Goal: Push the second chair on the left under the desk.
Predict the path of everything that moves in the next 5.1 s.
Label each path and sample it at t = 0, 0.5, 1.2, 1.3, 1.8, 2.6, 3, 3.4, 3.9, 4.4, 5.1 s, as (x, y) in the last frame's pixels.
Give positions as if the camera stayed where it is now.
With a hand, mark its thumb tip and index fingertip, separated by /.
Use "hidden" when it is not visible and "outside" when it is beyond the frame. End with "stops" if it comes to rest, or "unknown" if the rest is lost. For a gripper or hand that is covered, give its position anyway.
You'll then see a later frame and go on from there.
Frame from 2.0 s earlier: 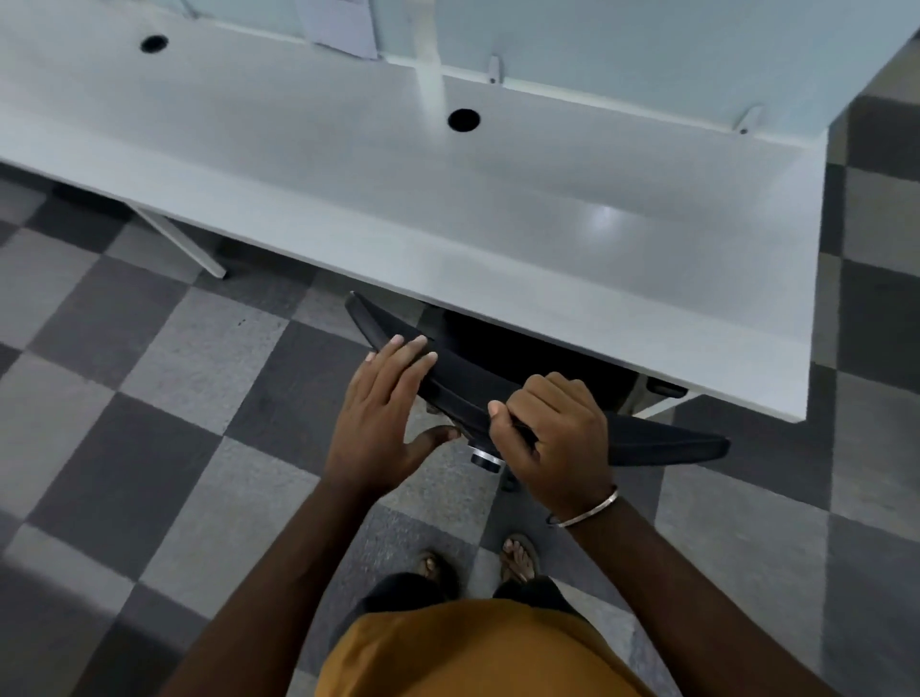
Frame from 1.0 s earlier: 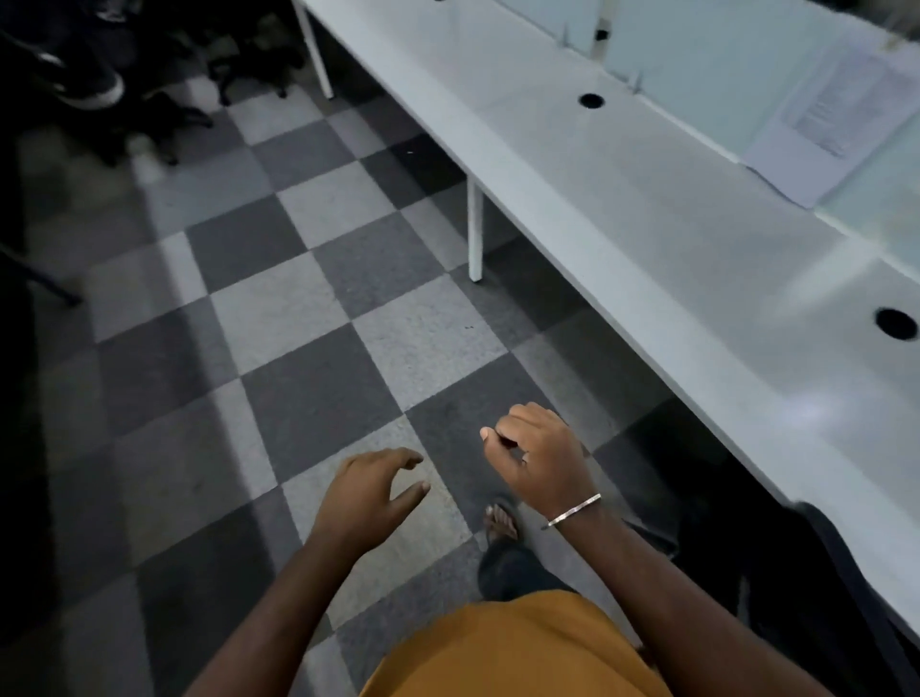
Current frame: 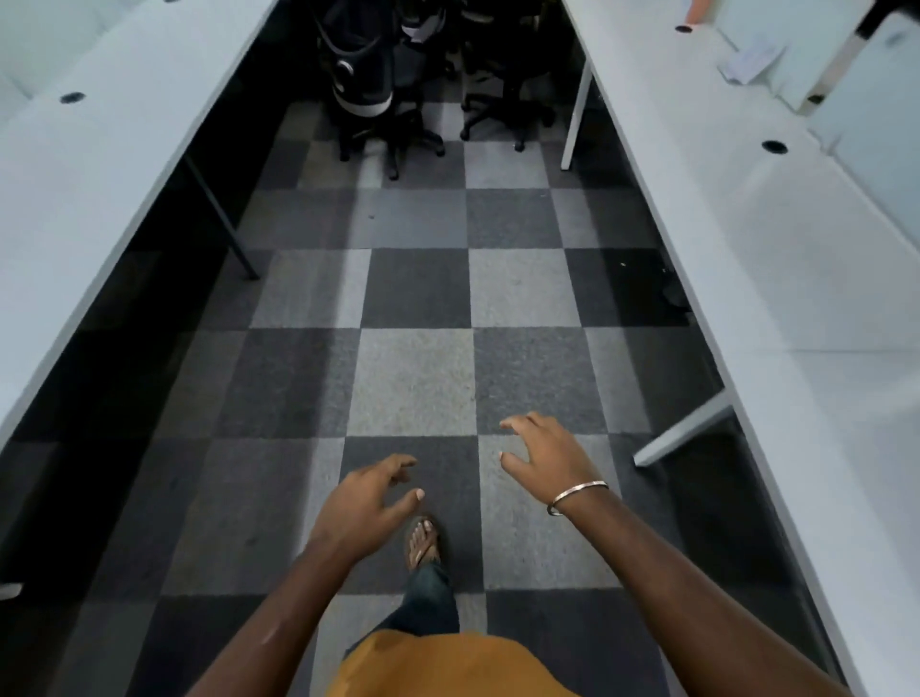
black office chair with a mark on the seat: (374, 72) (374, 72) (374, 72) (374, 72) (374, 72) (374, 72) (380, 76) (380, 81) (380, 96) (375, 115) (395, 152)
left hand: (422, 490)/(417, 460) (351, 279)/(350, 274) (336, 127)/(335, 123) (326, 116)/(325, 113) (307, 47)/(308, 54) outside outside outside (343, 7)/outside (342, 23)/(337, 14) (368, 58)/(363, 49)
right hand: (502, 452)/(503, 426) (433, 265)/(439, 254) (384, 105)/(390, 112) (375, 98)/(382, 107) (362, 40)/(369, 47) outside outside outside outside (365, 19)/(368, 11) (398, 60)/(397, 52)

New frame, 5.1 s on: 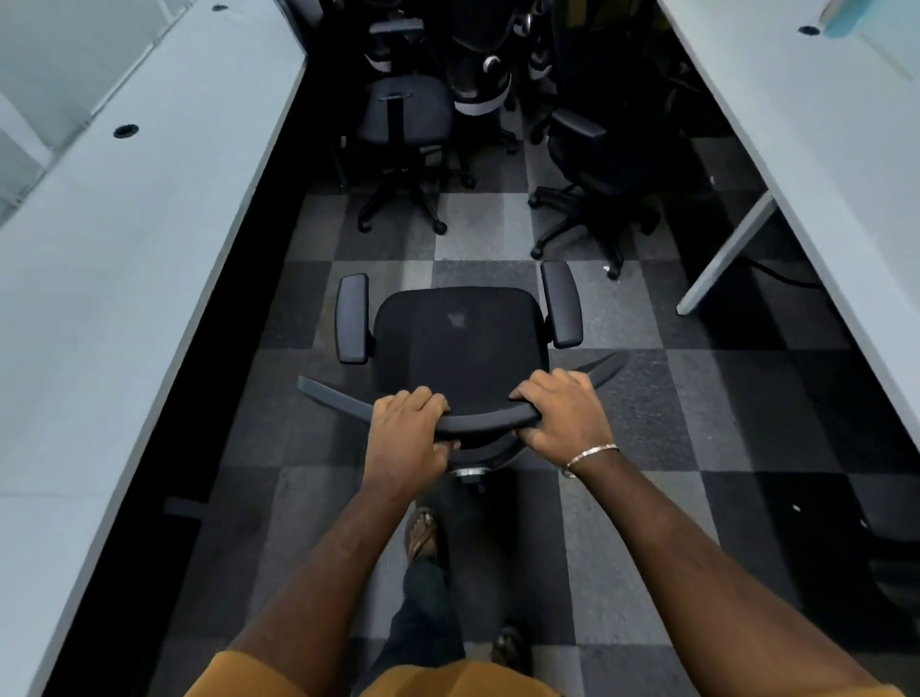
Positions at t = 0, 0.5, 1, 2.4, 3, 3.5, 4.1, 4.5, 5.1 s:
black office chair with a mark on the seat: (460, 366) (498, 445) (529, 541) outside outside outside outside outside outside
left hand: (458, 442)/(445, 418) (521, 657)/(505, 620) outside outside unknown
right hand: (520, 431)/(516, 402) (596, 643)/(589, 601) outside unknown

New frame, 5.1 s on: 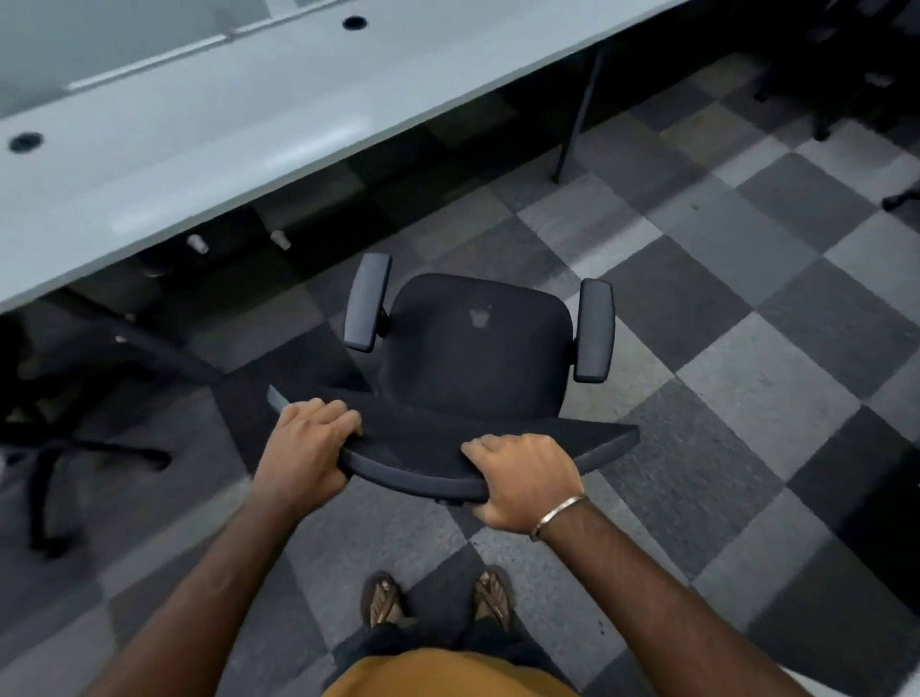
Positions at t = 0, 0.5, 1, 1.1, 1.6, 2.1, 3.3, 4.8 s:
black office chair with a mark on the seat: (467, 381) (416, 441) (345, 474) (338, 483) (354, 512) (322, 484) (212, 274) (160, 186)
left hand: (334, 463)/(347, 445) (301, 587)/(309, 561) (260, 608)/(258, 589) (263, 622)/(259, 597) (259, 624)/(286, 610) (183, 561)/(221, 561) (104, 300)/(132, 345) (62, 184)/(82, 224)
right hand: (469, 503)/(475, 467) (457, 589)/(449, 537) (400, 594)/(413, 537) (375, 609)/(396, 542) (463, 463)/(472, 471) (406, 454)/(436, 451) (284, 245)/(313, 253) (221, 129)/(236, 145)

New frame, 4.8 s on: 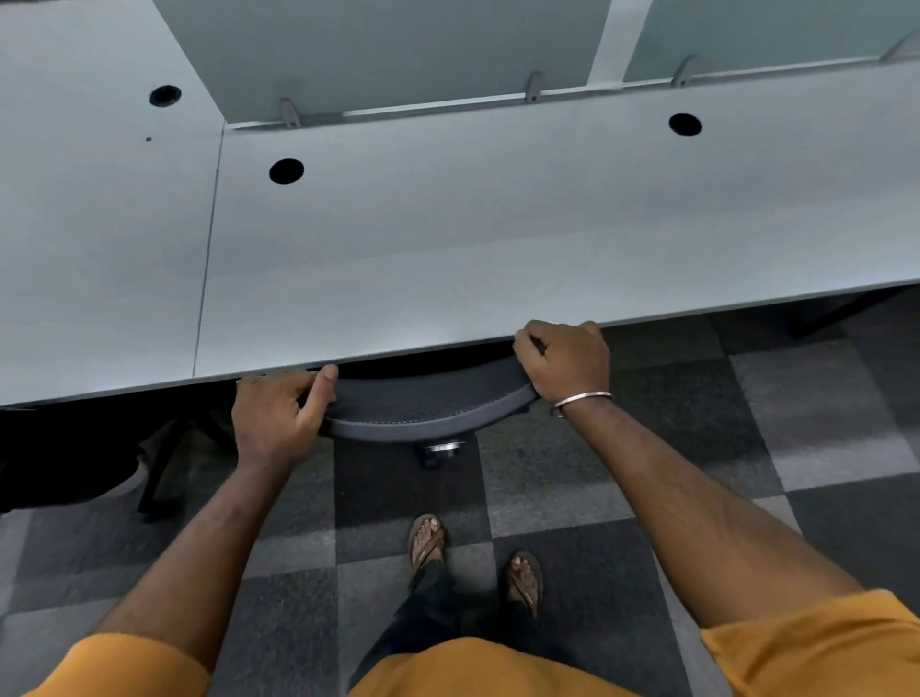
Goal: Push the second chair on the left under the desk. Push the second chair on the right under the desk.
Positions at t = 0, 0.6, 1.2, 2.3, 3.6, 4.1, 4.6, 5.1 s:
black office chair with a mark on the seat: (427, 391) (463, 428) (426, 438) (378, 404) (403, 394) (414, 398) (380, 390) (380, 390)
left hand: (326, 364)/(324, 402) (364, 434)/(356, 467) (282, 450)/(286, 487) (225, 368)/(221, 396) (241, 362)/(235, 400) (292, 394)/(290, 423) (489, 481)/(493, 449) (783, 638)/(764, 558)
right hand: (527, 333)/(536, 359) (582, 351)/(578, 371) (516, 355)/(510, 383) (461, 317)/(462, 350) (470, 326)/(476, 354) (498, 345)/(488, 345) (615, 483)/(617, 446) (862, 667)/(886, 632)

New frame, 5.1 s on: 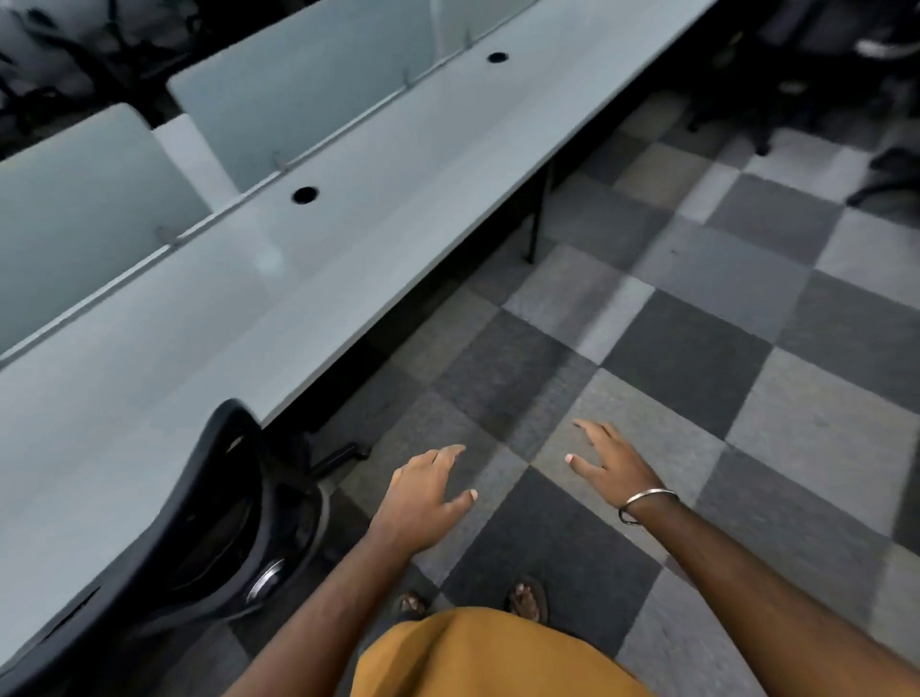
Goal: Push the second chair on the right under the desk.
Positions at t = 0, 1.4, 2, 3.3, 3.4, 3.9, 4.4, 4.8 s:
black mesh-back office chair: (894, 165) (894, 165) (894, 165) (894, 165) (894, 165) outside outside outside
left hand: (474, 488)/(459, 444) (751, 207)/(743, 201) (863, 117)/(850, 118) outside outside outside outside outside
right hand: (570, 457)/(575, 422) (847, 249)/(862, 237) outside outside outside outside outside outside

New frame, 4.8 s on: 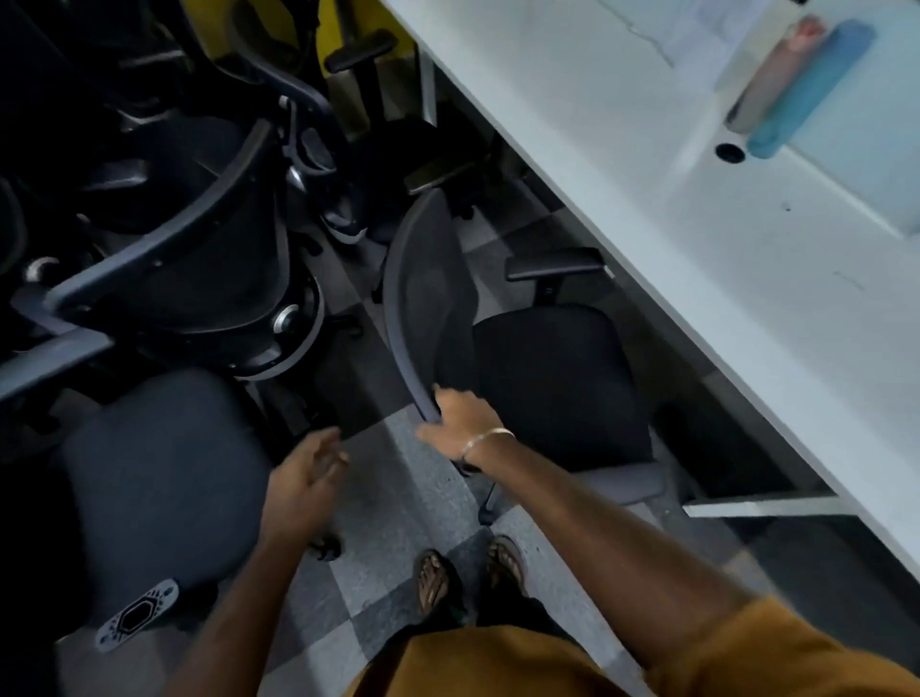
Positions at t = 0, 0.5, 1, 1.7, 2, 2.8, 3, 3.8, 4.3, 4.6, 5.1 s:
black mesh-back office chair: (517, 374) (543, 425) (543, 429) (564, 521) (580, 593) outside outside outside outside outside outside
left hand: (342, 461)/(339, 434) (466, 515)/(480, 496) (503, 577)/(523, 550) outside outside outside outside unknown
right hand: (419, 428)/(432, 413) (688, 587)/(655, 542) (713, 602)/(685, 551) outside outside outside outside unknown

